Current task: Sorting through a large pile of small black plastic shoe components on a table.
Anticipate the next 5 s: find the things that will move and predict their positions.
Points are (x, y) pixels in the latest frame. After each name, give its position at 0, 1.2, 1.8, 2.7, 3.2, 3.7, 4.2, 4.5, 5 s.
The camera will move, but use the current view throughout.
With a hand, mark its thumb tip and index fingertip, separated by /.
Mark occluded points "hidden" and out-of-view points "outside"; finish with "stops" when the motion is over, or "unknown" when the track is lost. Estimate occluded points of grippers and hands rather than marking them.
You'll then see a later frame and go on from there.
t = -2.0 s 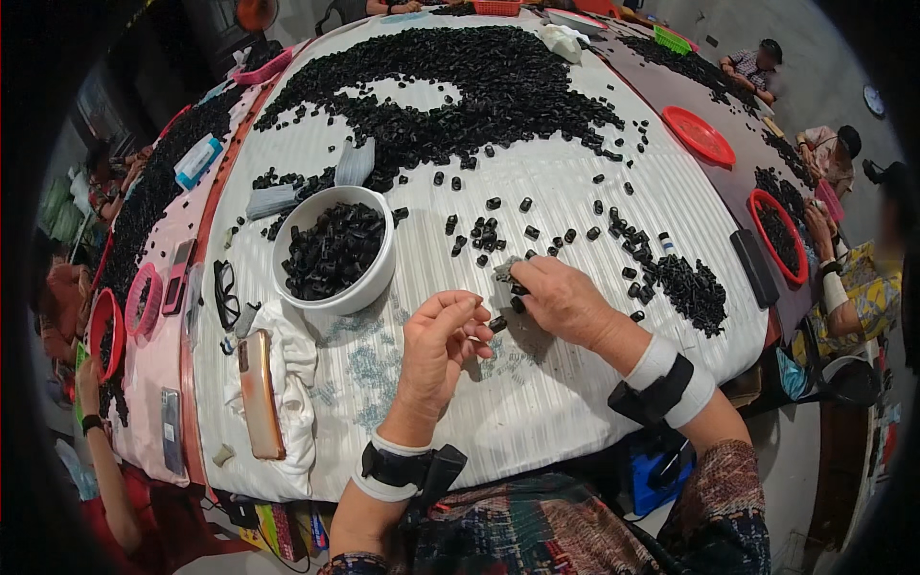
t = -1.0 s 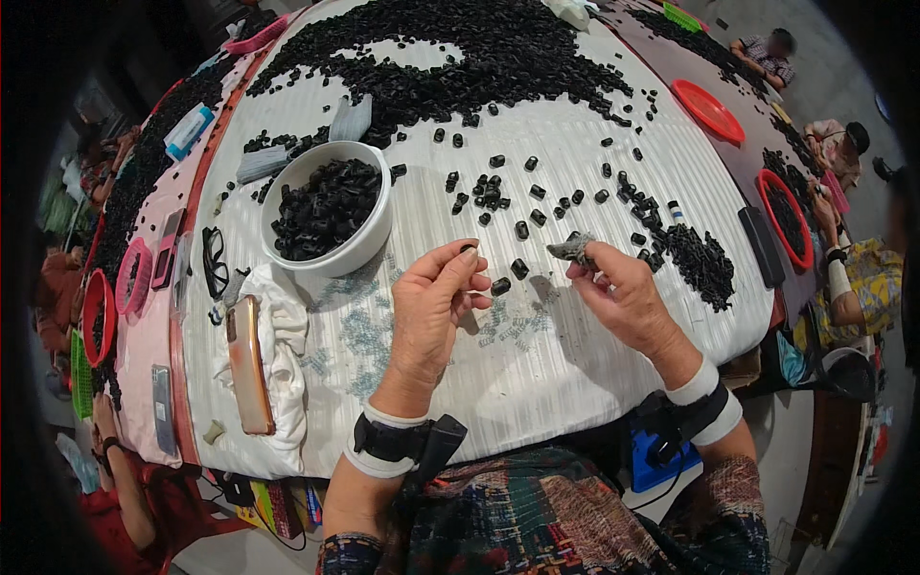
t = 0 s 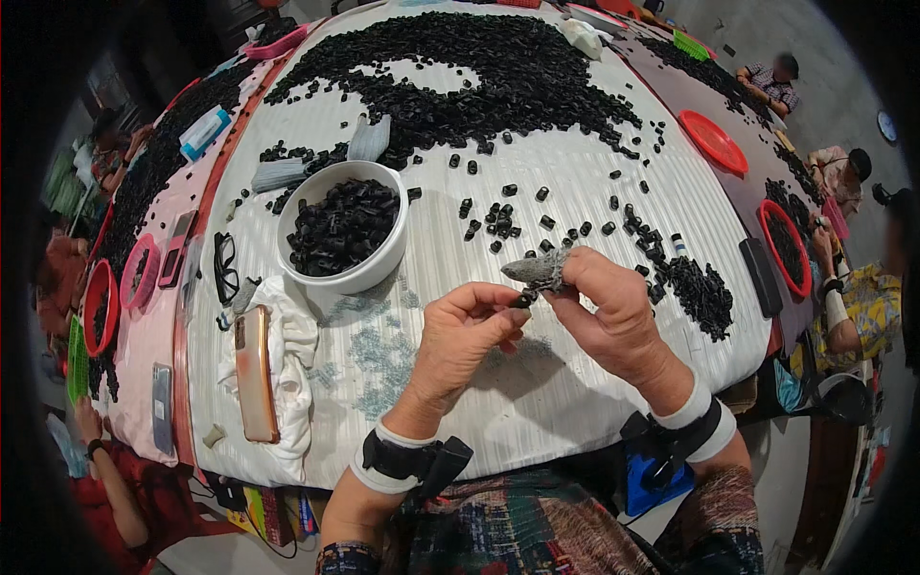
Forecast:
small black plastic component: (519, 302) (514, 301) (509, 298) (478, 271) (463, 268) (470, 270) (494, 284) stops
small black plastic component: hidden hidden hidden hidden hidden hidden (505, 266) (509, 280) (511, 287)
left hand: (520, 312)/(517, 298) (519, 311)/(517, 300) (516, 307)/(515, 294) (483, 281)/(479, 272) (470, 280)/(465, 271) (477, 283)/(471, 274) (500, 295)/(496, 287) (503, 296)/(502, 285) (506, 298)/(505, 291)
right hand: (555, 294)/(554, 280) (543, 302)/(540, 289) (540, 304)/(538, 288) (564, 266)/(564, 256) (508, 239)/(503, 232) (504, 250)/(496, 235) (518, 261)/(510, 241) (517, 277)/(516, 255) (518, 283)/(521, 269)

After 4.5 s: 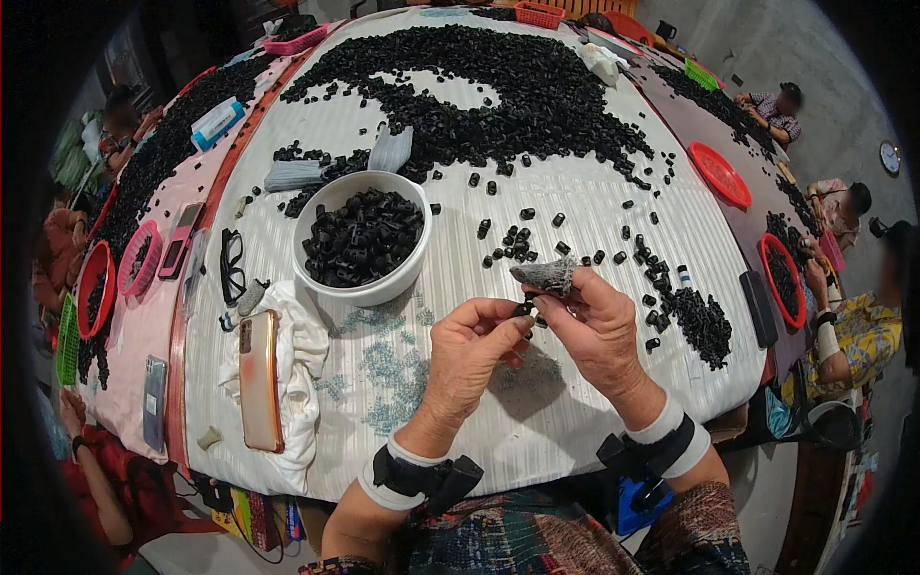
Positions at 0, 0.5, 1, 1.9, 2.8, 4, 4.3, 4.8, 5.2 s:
small black plastic component: (522, 309) (523, 313) (520, 323) (526, 329) (541, 328) hidden hidden hidden hidden
small black plastic component: (529, 305) (530, 311) (527, 326) hidden (547, 330) hidden hidden hidden hidden
left hand: (522, 320)/(520, 309) (524, 322)/(522, 314) (516, 324)/(521, 321) (521, 331)/(525, 329) (531, 337)/(539, 336) (544, 333)/(554, 343) (525, 326)/(534, 337) (414, 276)/(439, 292) (419, 275)/(442, 293)
right hand: (537, 302)/(537, 281) (537, 308)/(541, 294) (538, 330)/(540, 314) (533, 349)/(542, 325) (545, 345)/(546, 320) (509, 228)/(497, 202) (504, 254)/(490, 235) (553, 317)/(537, 307) (497, 316)/(478, 300)

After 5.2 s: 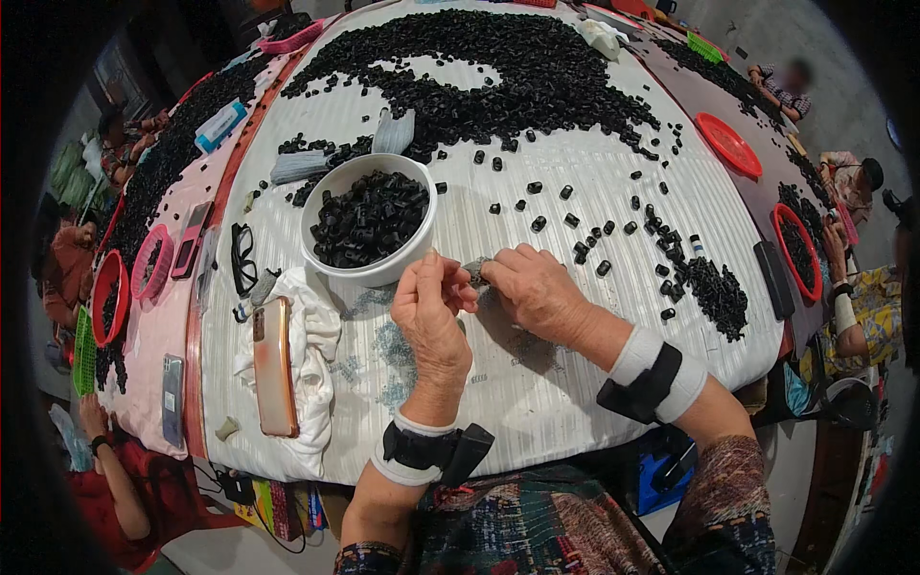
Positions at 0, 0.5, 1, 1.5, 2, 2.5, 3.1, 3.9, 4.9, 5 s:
small black plastic component: hidden (572, 303) (572, 303) (546, 296) (537, 297) (547, 307) (547, 294) (538, 306) (562, 336) (562, 336)
left hand: (426, 252)/(450, 269) (472, 261)/(478, 266) (529, 293)/(525, 290) (540, 299)/(539, 300) (531, 285)/(536, 306) (538, 293)/(541, 317) (542, 292)/(540, 292) (530, 284)/(530, 309) (512, 284)/(502, 297) (511, 285)/(501, 296)
right hand: (508, 291)/(488, 275) (586, 283)/(579, 266) (591, 297)/(590, 281) (562, 298)/(561, 283) (553, 295)/(555, 284) (562, 310)/(567, 293) (554, 296)/(557, 284) (551, 304)/(560, 283) (603, 326)/(602, 315) (600, 324)/(600, 314)

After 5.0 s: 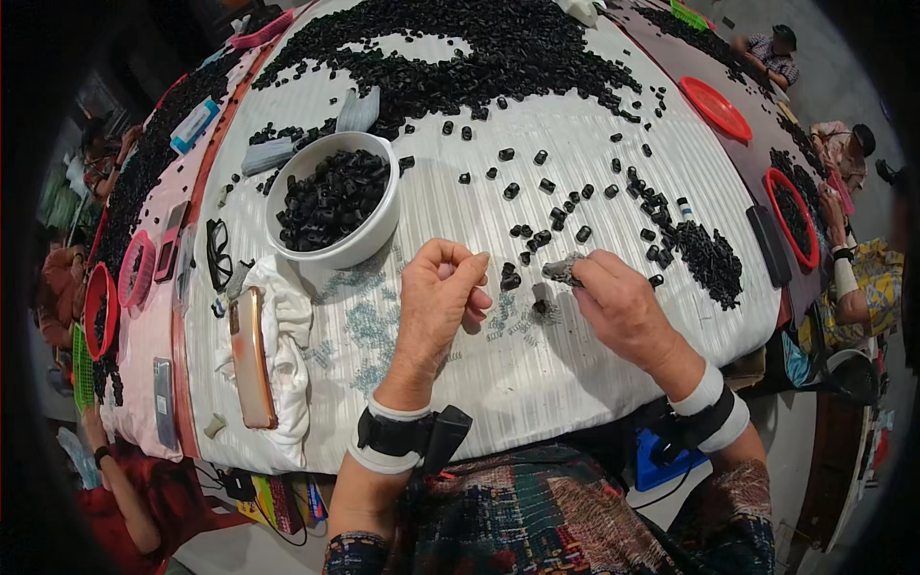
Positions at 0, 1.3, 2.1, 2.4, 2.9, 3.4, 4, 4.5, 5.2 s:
small black plastic component: (540, 306) (540, 306) (540, 306) (540, 306) (540, 306) (540, 306) (537, 282) (535, 261) (552, 290)
small black plastic component: (507, 282) (505, 252) (493, 240) (495, 245) (495, 251) (523, 267) (523, 270) (524, 262) (503, 241)
left hand: (483, 253)/(473, 265) (494, 257)/(498, 242) (488, 246)/(490, 237) (489, 252)/(491, 242) (494, 259)/(495, 249) (524, 275)/(522, 262) (523, 280)/(524, 265) (523, 273)/(523, 260) (499, 254)/(502, 242)
right hand: (583, 290)/(581, 279) (557, 296)/(549, 279) (575, 299)/(562, 286) (563, 308)/(551, 294) (608, 289)/(601, 277) (592, 282)/(583, 259) (551, 270)/(545, 254) (547, 260)/(540, 236) (575, 251)/(569, 232)

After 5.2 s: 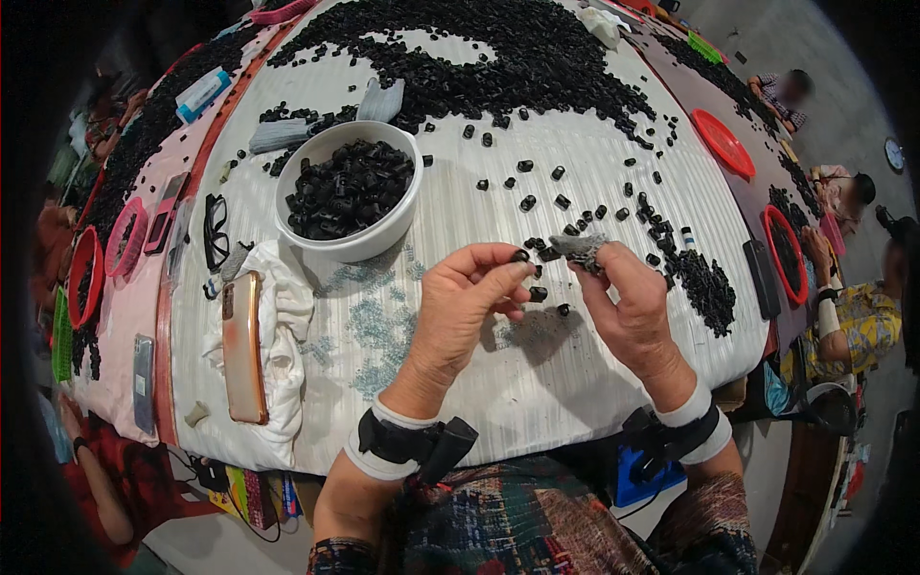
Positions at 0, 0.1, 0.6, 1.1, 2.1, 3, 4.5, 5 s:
small black plastic component: (520, 256) (513, 252) (516, 257) (521, 260) (535, 282) (535, 297) (548, 297) (534, 245)
left hand: (518, 269)/(519, 256) (512, 262)/(513, 250) (515, 264)/(515, 254) (518, 267)/(518, 258) (535, 292)/(533, 283) (522, 284)/(530, 284) (541, 304)/(545, 305) (519, 273)/(533, 279)
right hand: (589, 273)/(587, 254) (591, 285)/(589, 266) (576, 310)/(573, 300) (573, 311)/(564, 296) (554, 277)/(561, 256) (528, 308)/(543, 269) (554, 311)/(562, 291) (546, 252)/(546, 235)

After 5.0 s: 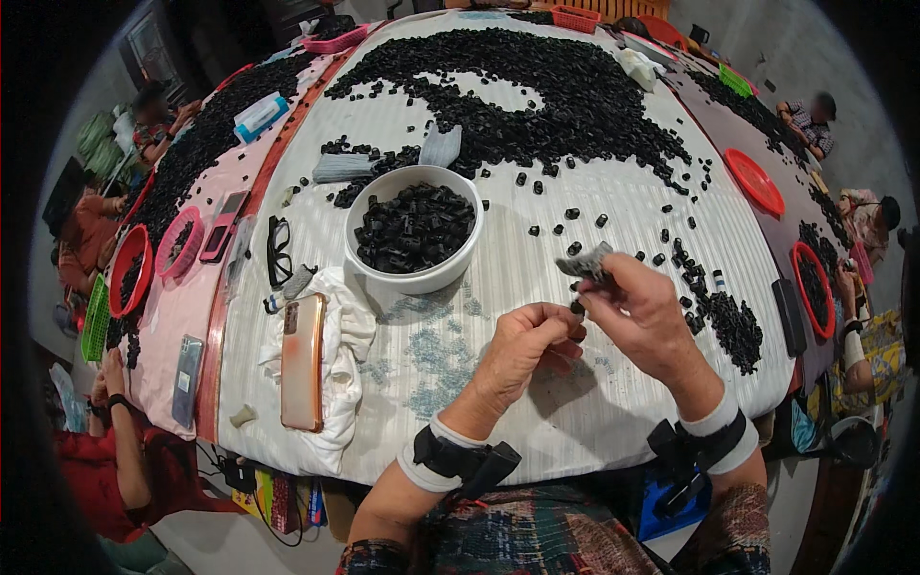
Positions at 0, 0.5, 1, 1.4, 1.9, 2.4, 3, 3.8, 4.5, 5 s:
small black plastic component: hidden hidden (575, 335) (575, 329) (568, 309) (559, 304) (577, 322) (581, 320) stops
left hand: (565, 314)/(576, 320) (548, 297)/(558, 306) (519, 283)/(528, 290) (537, 294)/(539, 298) (565, 310)/(566, 306) (560, 307)/(562, 300) (577, 328)/(574, 318) stops
right hand: (589, 296)/(589, 281) (499, 210)/(495, 186) (607, 310)/(613, 306) (587, 335)/(578, 314) (594, 324)/(593, 298) (615, 366)/(610, 351) (610, 328)/(606, 307) (600, 322)/(595, 304) (600, 318)/(599, 303) (603, 325)/(600, 307)

